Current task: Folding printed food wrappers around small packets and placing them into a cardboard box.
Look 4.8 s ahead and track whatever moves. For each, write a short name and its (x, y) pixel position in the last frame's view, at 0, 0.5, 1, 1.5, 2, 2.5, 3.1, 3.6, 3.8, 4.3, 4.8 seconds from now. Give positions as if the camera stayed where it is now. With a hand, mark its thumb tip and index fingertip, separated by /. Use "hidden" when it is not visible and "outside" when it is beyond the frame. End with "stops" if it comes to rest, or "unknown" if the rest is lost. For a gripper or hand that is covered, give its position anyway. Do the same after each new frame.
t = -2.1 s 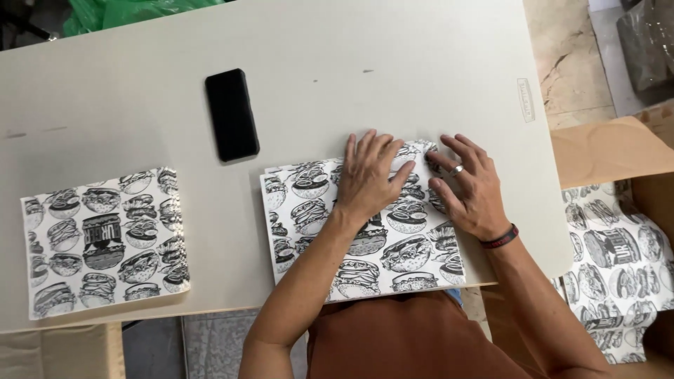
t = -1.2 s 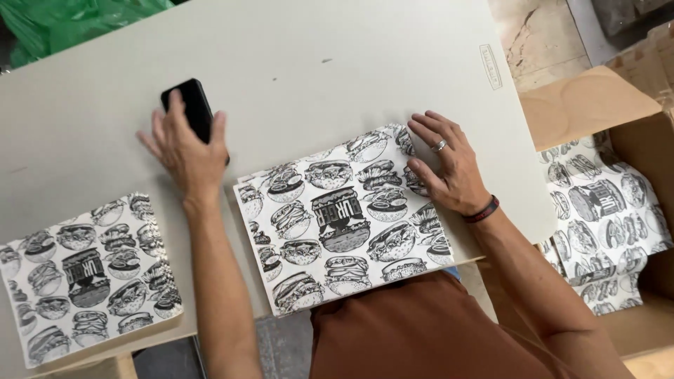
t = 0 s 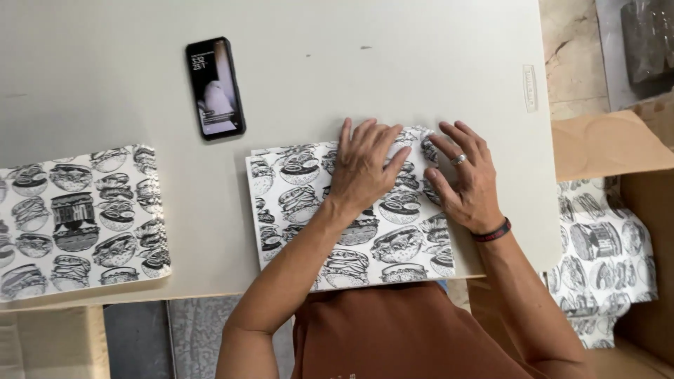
left hand: (410, 154)/(402, 129) (407, 153)/(401, 130) (402, 150)/(401, 139) (398, 149)/(383, 166) (393, 144)/(380, 159) (385, 143)/(376, 172) (391, 149)/(375, 167) (380, 141)/(378, 173) (390, 147)/(376, 173) (373, 133)/(381, 158) (389, 145)/(375, 166)
right hand: (426, 171)/(429, 136) (429, 176)/(418, 148) (448, 178)/(432, 135) (436, 169)/(420, 146) (452, 175)/(432, 138) (430, 164)/(422, 143) (423, 177)/(407, 150) (435, 159)/(418, 145) (427, 164)/(415, 147) (452, 149)/(425, 136) (433, 158)/(412, 142)

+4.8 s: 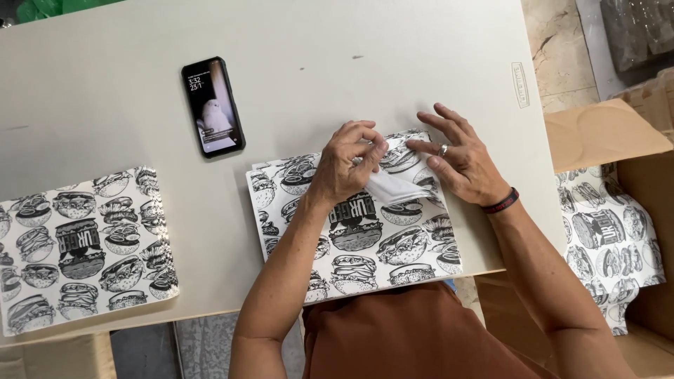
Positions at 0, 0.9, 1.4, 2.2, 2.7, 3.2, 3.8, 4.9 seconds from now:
left hand: (387, 148)/(375, 170) (385, 145)/(374, 168) (373, 142)/(376, 168) (372, 139)/(377, 160) (386, 145)/(376, 167) (382, 140)/(378, 172) (375, 138)/(375, 170) (397, 162)/(391, 151)
right hand: (431, 157)/(410, 143) (436, 157)/(415, 139) (447, 143)/(421, 142) (446, 144)/(422, 139) (437, 155)/(416, 141) (438, 150)/(416, 142) (448, 144)/(421, 144) (424, 156)/(427, 155)

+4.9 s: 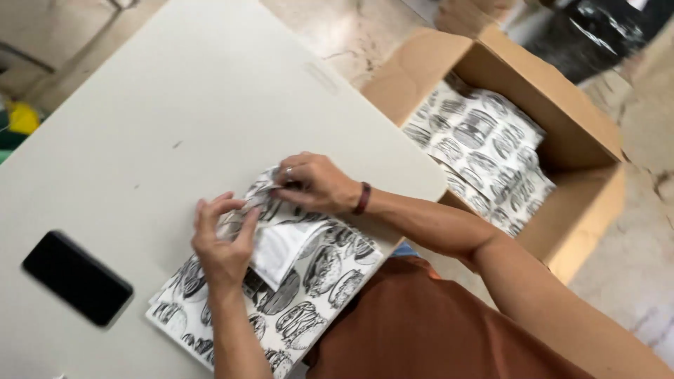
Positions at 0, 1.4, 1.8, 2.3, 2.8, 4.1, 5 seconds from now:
stack of burger-print wrapper sheets: (265, 280) (252, 288) stops
left hand: (259, 211)/(245, 208) (244, 222)/(234, 215) (252, 224)/(246, 223) (249, 226)/(239, 218) (246, 236)/(247, 244) (241, 225)/(232, 240) (234, 220)/(234, 239)
right hand: (273, 194)/(277, 190) (264, 197)/(267, 199) (269, 198)/(272, 198) (264, 198)/(269, 202) (268, 192)/(269, 194) (270, 191)/(257, 188) (272, 188)/(259, 187)

